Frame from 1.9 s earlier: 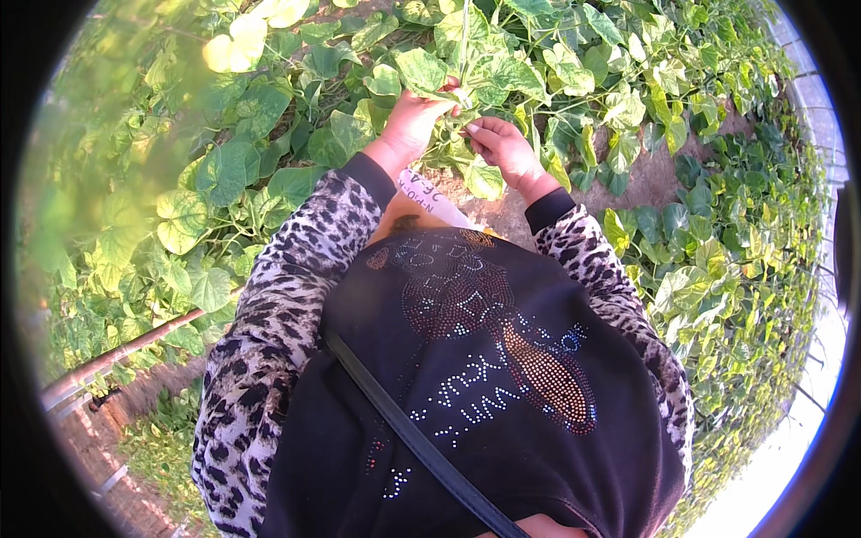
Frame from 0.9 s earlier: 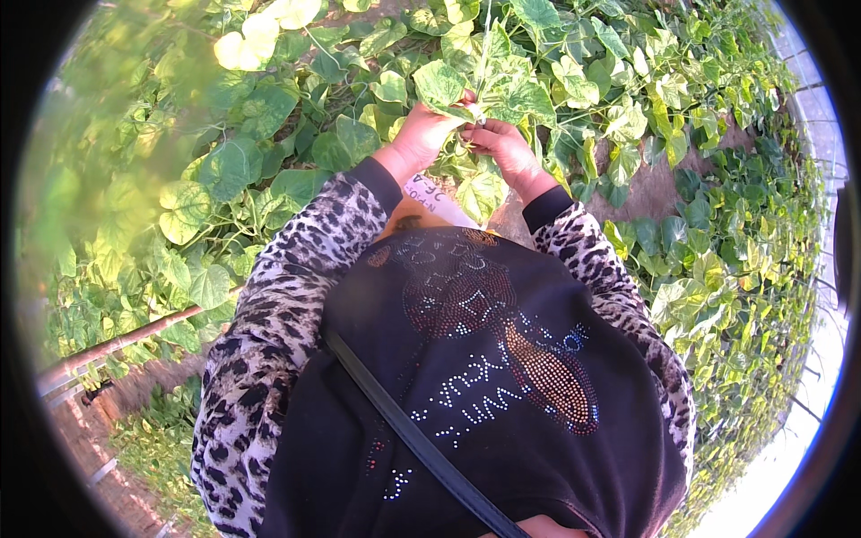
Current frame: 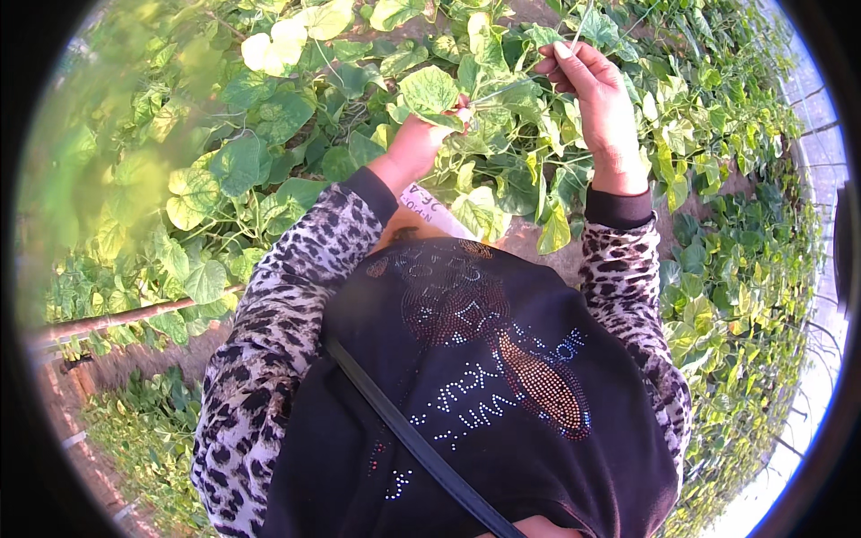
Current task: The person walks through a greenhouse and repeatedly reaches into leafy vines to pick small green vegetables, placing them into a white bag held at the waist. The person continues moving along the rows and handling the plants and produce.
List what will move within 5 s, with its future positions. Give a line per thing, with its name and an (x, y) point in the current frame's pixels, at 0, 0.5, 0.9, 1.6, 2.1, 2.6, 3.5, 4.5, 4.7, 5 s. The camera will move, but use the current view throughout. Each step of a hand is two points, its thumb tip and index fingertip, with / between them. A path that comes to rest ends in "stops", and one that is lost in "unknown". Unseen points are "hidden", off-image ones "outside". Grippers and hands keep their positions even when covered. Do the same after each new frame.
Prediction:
leafy cucumber vine: (474, 105) (494, 103) (413, 111) hidden hidden hidden hidden hidden hidden hidden
leafy cucumber vine: hidden (160, 194) (160, 194) (122, 143) (123, 110) (109, 126) (233, 119) (218, 115) stops
left hand: (466, 117)/(468, 107) (483, 134)/(479, 103) (243, 179)/(237, 175) (83, 205)/(84, 192) (81, 164)/(80, 150) (91, 171)/(88, 156) (189, 206)/(186, 193) (170, 183)/(164, 174) (167, 187)/(162, 178) (160, 189)/(158, 183)
right hand: (553, 50)/(537, 56) (524, 44)/(515, 38) (504, 38)/(512, 21) (84, 202)/(88, 169) (87, 202)/(90, 199) (48, 235)/(54, 220) (194, 155)/(198, 155) (174, 174)/(177, 179) (172, 179)/(176, 183) (172, 182)/(173, 184)

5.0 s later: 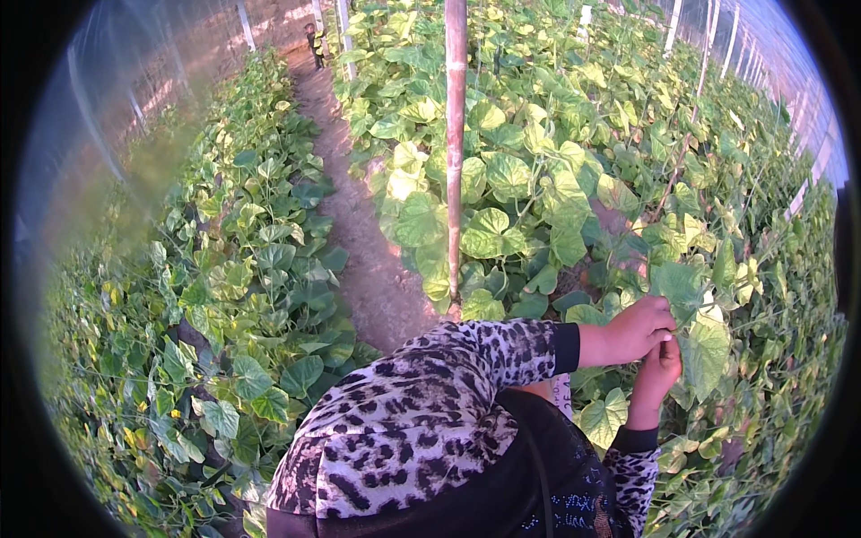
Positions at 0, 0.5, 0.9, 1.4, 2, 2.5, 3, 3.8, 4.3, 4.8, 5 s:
leafy cucumber vine: (675, 327) (675, 319) (674, 311) (670, 328) (680, 341) (679, 346) (681, 384) (697, 417) (680, 443) (683, 438) (689, 435)
left hand: (664, 336)/(667, 329) (661, 329)/(664, 324) (655, 325)/(665, 318) (651, 327)/(664, 326) (660, 352)/(665, 346) (659, 353)/(663, 347) (672, 390)/(677, 387) (690, 415)/(695, 412) (669, 444)/(676, 442) (677, 433)/(680, 435) (679, 431)/(689, 435)
right hand: (658, 334)/(653, 330) (693, 334)/(696, 310) (683, 334)/(696, 309) (673, 343)/(682, 323) (703, 344)/(713, 332) (694, 355)/(699, 356) (764, 403)/(771, 414) (676, 433)/(670, 430) (671, 442)/(664, 442) (674, 439)/(673, 435) (684, 440)/(683, 434)

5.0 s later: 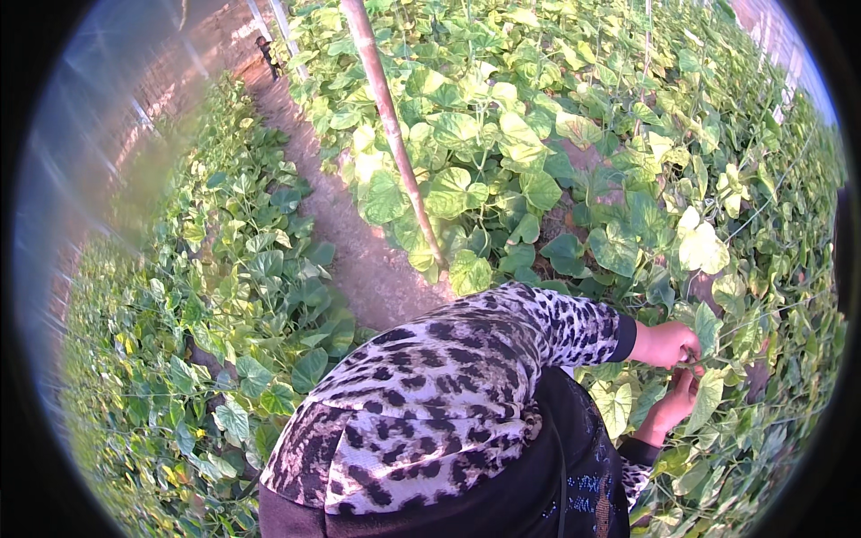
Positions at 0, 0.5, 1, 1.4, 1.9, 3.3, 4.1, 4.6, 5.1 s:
leafy cucumber vine: (694, 362) (690, 357) (679, 358) (682, 362) (687, 342) (694, 356) (606, 303) hidden hidden
leafy cucumber vine: hidden hidden hidden hidden hidden (495, 144) (495, 144) (521, 129) (526, 156)
left hand: (681, 358)/(693, 361) (678, 358)/(686, 353) (673, 362)/(678, 356) (669, 364)/(671, 359) (683, 345)/(683, 342) (678, 359)/(678, 356) (469, 87)/(470, 82) (499, 108)/(502, 101) (501, 125)/(498, 123)
right hand: (690, 368)/(689, 361) (686, 363)/(687, 353) (664, 363)/(671, 349) (766, 369)/(762, 350) (760, 358)/(749, 360) (732, 364)/(734, 356) (633, 282)/(634, 277) (478, 161)/(481, 160) (494, 143)/(500, 144)

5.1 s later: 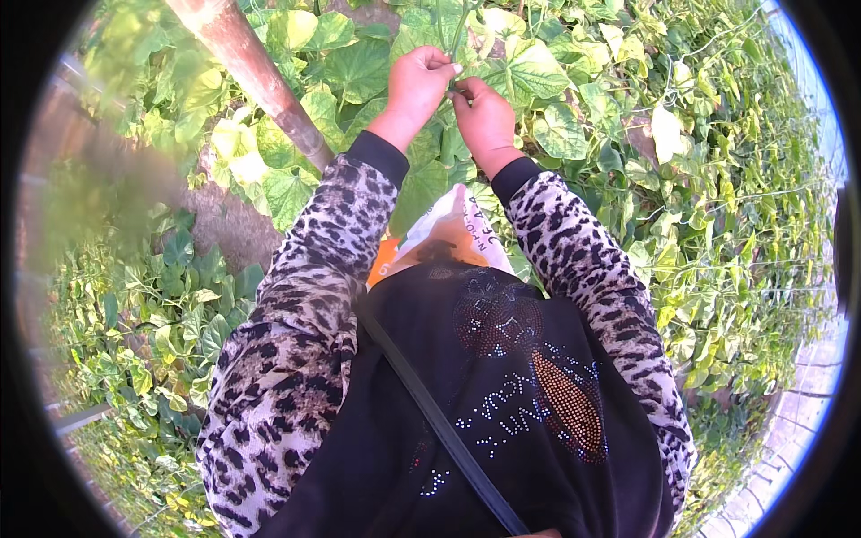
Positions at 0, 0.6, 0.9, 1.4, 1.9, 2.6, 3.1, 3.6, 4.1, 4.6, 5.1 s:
leafy cucumber vine: (453, 78) (437, 72) (452, 48) (482, 57) (458, 62) (554, 199) (630, 242) (611, 227) (596, 206) (605, 181) (609, 246)
left hand: (457, 66)/(448, 63) (436, 72)/(429, 68) (452, 91)/(445, 88) (466, 9)/outside (441, 13)/(438, 22) (560, 199)/(563, 195) (628, 243)/(626, 243) (624, 232)/(622, 235) (603, 214)/(602, 215) (612, 177)/(614, 175) (619, 244)/(623, 246)
right hand: (453, 95)/(458, 91) (431, 86)/(444, 77) (446, 35)/(466, 26) (485, 71)/(485, 63) (469, 101)/(479, 87) (550, 221)/(555, 204) (686, 271)/(683, 260) (632, 251)/(628, 248) (664, 220)/(662, 218) (714, 229)/(718, 224) (616, 252)/(604, 248)

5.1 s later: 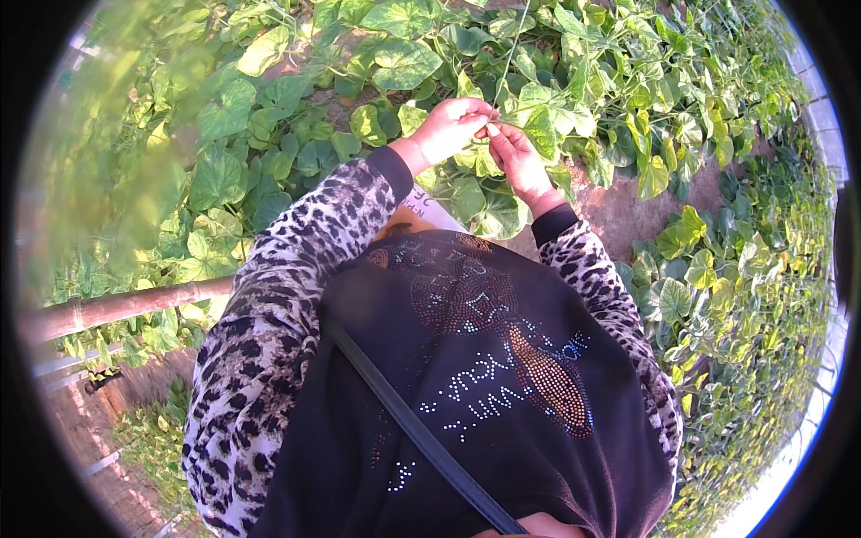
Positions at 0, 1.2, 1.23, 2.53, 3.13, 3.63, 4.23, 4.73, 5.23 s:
leafy cucumber vine: (495, 124) (472, 114) (472, 114) (476, 87) (472, 86) (371, 149) hidden hidden hidden
left hand: (487, 120)/(496, 117) (459, 114)/(464, 103) (459, 115)/(465, 105) (462, 99)/(468, 91) (457, 100)/(459, 86) (284, 251)/(290, 238) (220, 264)/(205, 249) (223, 272)/(213, 254) (127, 299)/(123, 293)
right hand: (491, 130)/(479, 136) (475, 119)/(469, 109) (475, 120)/(469, 112) (525, 33)/(531, 49) (517, 6)/(519, 0) (408, 63)/(408, 40) (255, 233)/(255, 219) (273, 253)/(274, 241) (309, 279)/(315, 270)

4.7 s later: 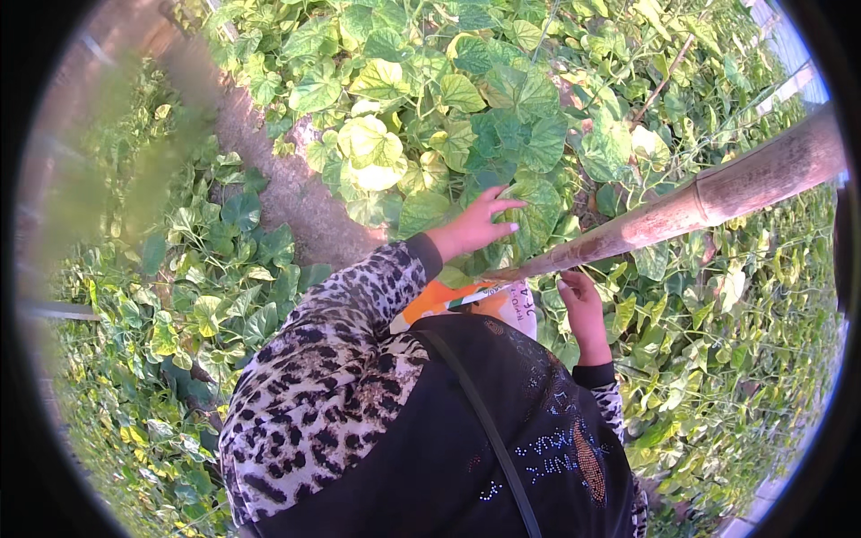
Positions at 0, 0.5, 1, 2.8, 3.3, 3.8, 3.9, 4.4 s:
cucumber vine with dark mottled leaves: (424, 74) (421, 50) outside (395, 68) (372, 79) (324, 62) (318, 63) (304, 61)
left hand: (514, 227)/(524, 205) (415, 69)/(421, 60) outside (375, 65)/(385, 61) (361, 77)/(370, 73) (319, 62)/(323, 56) (313, 63)/(317, 56) (302, 60)/(307, 53)
right hand: (560, 286)/(563, 276) (527, 313)/(530, 309) (450, 276)/(456, 276) (439, 144)/(447, 154) (432, 231)/(430, 240) (508, 199)/(520, 195) (507, 207)/(516, 207) (485, 190)/(486, 189)

